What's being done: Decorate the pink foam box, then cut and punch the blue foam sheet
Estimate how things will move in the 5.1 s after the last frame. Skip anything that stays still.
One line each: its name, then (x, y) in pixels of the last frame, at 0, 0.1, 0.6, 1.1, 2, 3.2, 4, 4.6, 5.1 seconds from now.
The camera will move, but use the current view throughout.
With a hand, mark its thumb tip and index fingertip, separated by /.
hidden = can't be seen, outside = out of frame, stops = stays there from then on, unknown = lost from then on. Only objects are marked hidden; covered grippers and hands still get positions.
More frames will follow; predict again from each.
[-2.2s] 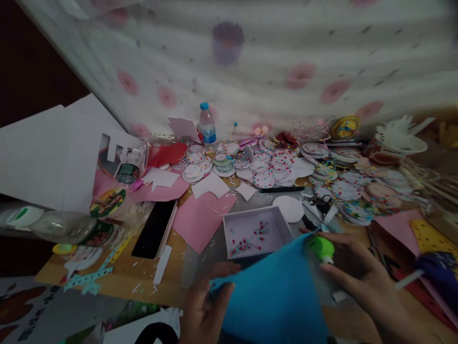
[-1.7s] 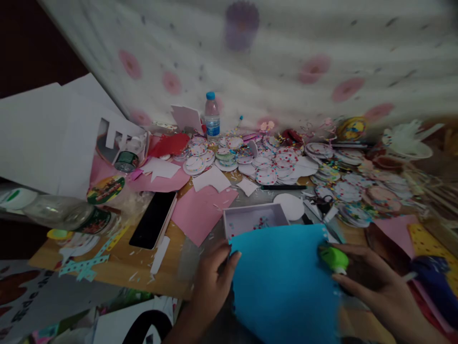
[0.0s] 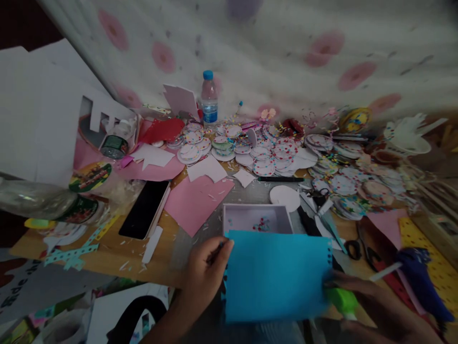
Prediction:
blue foam sheet: (278, 276) (281, 275) (294, 285) (291, 282) (288, 282) (281, 279) (281, 278) (281, 295) (278, 271)
small green craft punch: (343, 300) (353, 275) (264, 226) (261, 228) (251, 235) (249, 232) (255, 231) (253, 231) (258, 216)
left hand: (232, 241)/(233, 253) (237, 239)/(237, 250) (247, 247)/(244, 263) (246, 246)/(246, 252) (239, 243)/(241, 251) (232, 242)/(235, 244) (232, 240)/(235, 240) (229, 237)/(229, 243) (231, 230)/(231, 242)
right hand: (344, 310)/(340, 281) (349, 290)/(348, 264) (264, 241)/(258, 217) (264, 244)/(254, 219) (252, 255)/(240, 233) (249, 251)/(245, 234) (256, 249)/(251, 234) (254, 251)/(252, 238) (256, 228)/(255, 224)

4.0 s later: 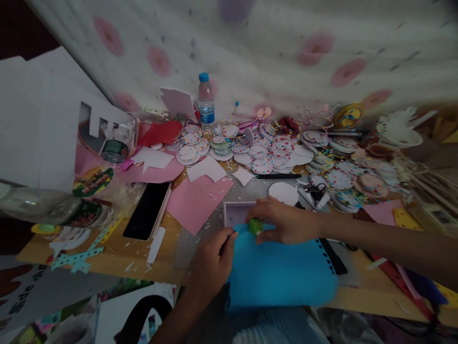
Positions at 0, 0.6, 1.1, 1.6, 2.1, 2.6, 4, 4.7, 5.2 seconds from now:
blue foam sheet: (281, 269) (282, 285) (278, 261) (284, 250) (280, 243) (281, 249) (298, 256) (282, 249) (282, 249)
small green craft punch: (255, 226) (254, 227) (258, 212) (258, 202) (270, 205) (268, 212) (270, 199) (290, 180) (272, 203)
left hand: (234, 236)/(237, 236) (231, 233)/(231, 239) (233, 226)/(232, 238) (235, 221)/(234, 233) (237, 222)/(238, 224) (238, 229)/(240, 228) (236, 231)/(238, 239) (227, 207)/(218, 192) (267, 223)/(272, 197)
right hand: (257, 243)/(252, 229) (255, 246)/(253, 233) (256, 223)/(255, 220) (253, 194)/(256, 208) (271, 218)/(268, 210) (272, 227)/(270, 218) (267, 188)/(274, 208) (287, 174)/(292, 193) (269, 197)/(270, 215)

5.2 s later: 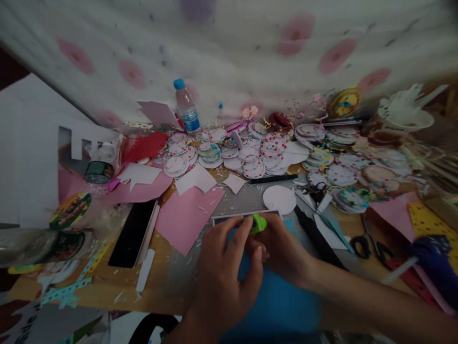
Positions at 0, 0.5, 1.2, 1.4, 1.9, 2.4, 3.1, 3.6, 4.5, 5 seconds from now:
blue foam sheet: (272, 291) (272, 291) (272, 291) (272, 291) (272, 291) (272, 291) (257, 284) (263, 299) (264, 292) (277, 301)
small green craft punch: (258, 224) (254, 227) (250, 233) (249, 234) (248, 230) (247, 229) (313, 270) (337, 286) (345, 245) (258, 244)
left hand: (253, 250)/(254, 220) (250, 254)/(255, 232) (243, 248)/(251, 243) (240, 244)/(248, 241) (236, 233)/(243, 237) (233, 230)/(240, 234) (232, 223)/(237, 225) (222, 222)/(226, 236) (229, 238)/(234, 236) (237, 255)/(247, 251)
right hand: (255, 215)/(257, 238) (254, 216)/(251, 234) (248, 221)/(252, 242) (247, 222)/(250, 243) (246, 220)/(246, 238) (245, 217)/(244, 236) (316, 273)/(308, 259) (339, 296)/(329, 269) (345, 253)/(333, 229) (263, 261)/(246, 231)

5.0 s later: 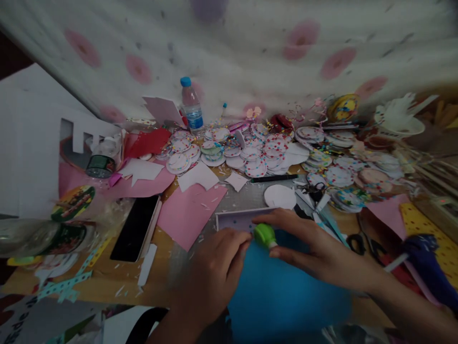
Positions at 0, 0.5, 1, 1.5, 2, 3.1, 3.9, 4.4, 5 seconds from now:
blue foam sheet: (283, 289) (286, 288) (288, 290) (286, 290) (284, 289) (279, 287) (279, 287) (276, 278) (274, 279)
small green craft punch: (265, 235) (266, 232) (266, 232) (262, 241) (253, 237) (250, 235) (250, 233) (260, 227) (267, 232)
left hand: (243, 246)/(253, 243) (244, 244)/(254, 244) (242, 245)/(252, 246) (243, 244)/(253, 244) (239, 239)/(247, 233) (155, 213)/(134, 201) (156, 213)/(131, 202) (232, 243)/(229, 228) (238, 242)/(243, 231)
right hand: (269, 251)/(252, 223) (270, 249)/(253, 222) (270, 252)/(255, 222) (270, 255)/(251, 235) (260, 254)/(254, 241) (253, 252)/(247, 241) (253, 248)/(248, 236) (261, 242)/(256, 230) (269, 249)/(264, 237)

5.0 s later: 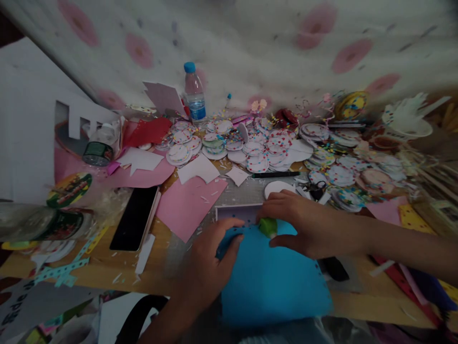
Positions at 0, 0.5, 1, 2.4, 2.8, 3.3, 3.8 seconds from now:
blue foam sheet: (272, 272) (275, 278) (275, 278) (274, 277) (265, 278) (267, 283) (268, 282)
small green craft punch: (268, 226) (261, 229) (259, 230) (268, 227) (260, 228) (257, 229) (257, 232)
left hand: (238, 236)/(243, 225) (180, 215)/(174, 203) (158, 205)/(130, 196) (238, 233)/(240, 231) (232, 234)/(236, 234) (233, 238)/(238, 232) (240, 236)/(235, 219)
right hand: (268, 244)/(264, 231) (265, 238)/(259, 234) (264, 241)/(257, 235) (271, 245)/(264, 229) (261, 248)/(252, 227) (255, 246)/(255, 234) (258, 248)/(254, 236)

